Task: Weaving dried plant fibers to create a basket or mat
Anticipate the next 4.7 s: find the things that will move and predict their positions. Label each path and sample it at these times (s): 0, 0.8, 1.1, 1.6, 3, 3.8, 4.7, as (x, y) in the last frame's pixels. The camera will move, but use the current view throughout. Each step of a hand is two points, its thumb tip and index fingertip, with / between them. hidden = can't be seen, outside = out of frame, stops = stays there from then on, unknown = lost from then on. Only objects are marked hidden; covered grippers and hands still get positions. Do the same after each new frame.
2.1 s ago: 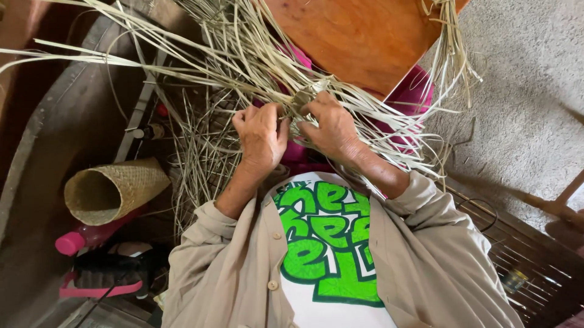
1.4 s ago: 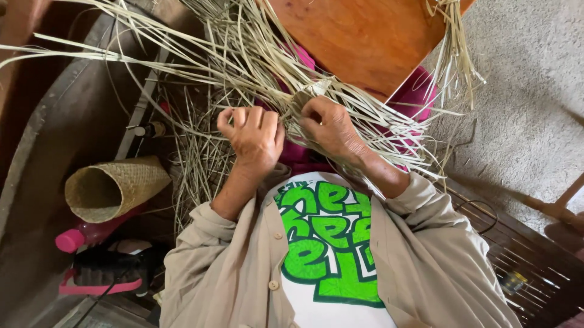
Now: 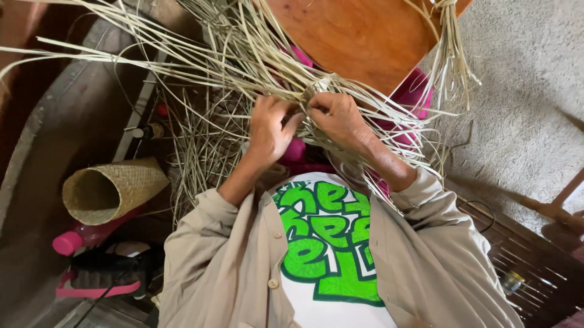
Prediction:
partly woven piece with long dried fiber strands: (308, 97) (309, 96) (309, 97) (315, 95) (296, 113) (296, 118) (306, 113)
left hand: (303, 115)/(294, 109) (302, 106)/(297, 106) (292, 105)/(288, 106) (303, 103)/(297, 106) (298, 114)/(293, 114) (296, 109)/(294, 109) (297, 124)/(297, 118)
right hand: (310, 113)/(308, 110) (315, 106)/(320, 106) (371, 109)/(371, 113) (357, 91)/(367, 76) (297, 104)/(300, 102) (288, 113)/(296, 109) (317, 131)/(317, 127)

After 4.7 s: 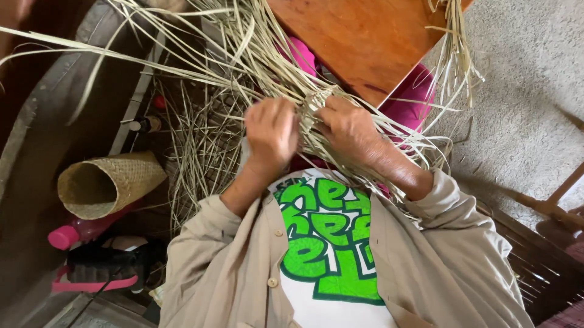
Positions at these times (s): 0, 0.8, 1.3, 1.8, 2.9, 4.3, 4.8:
partly woven piece with long dried fiber strands: (308, 108) (304, 107) (306, 107) (301, 112) (294, 111) (306, 107) (305, 110)
left hand: (299, 119)/(299, 112) (294, 117)/(292, 117) (297, 121)/(296, 117) (294, 117)/(294, 115) (290, 105)/(287, 111) (299, 106)/(297, 106) (298, 107)/(289, 113)
right hand: (319, 126)/(319, 122) (299, 128)/(301, 125) (302, 130)/(303, 127) (302, 112)/(287, 110) (293, 113)/(296, 107) (315, 119)/(310, 118) (308, 102)/(301, 87)

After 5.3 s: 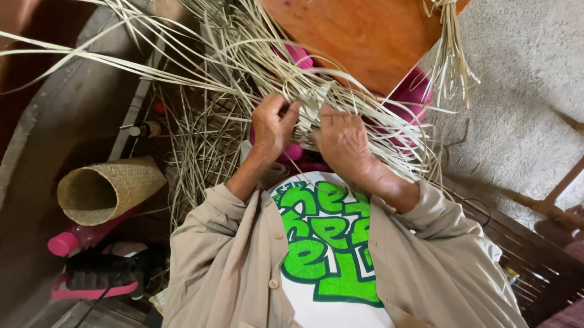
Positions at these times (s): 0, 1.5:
right hand: (308, 135)/(322, 113) (299, 94)/(294, 92)

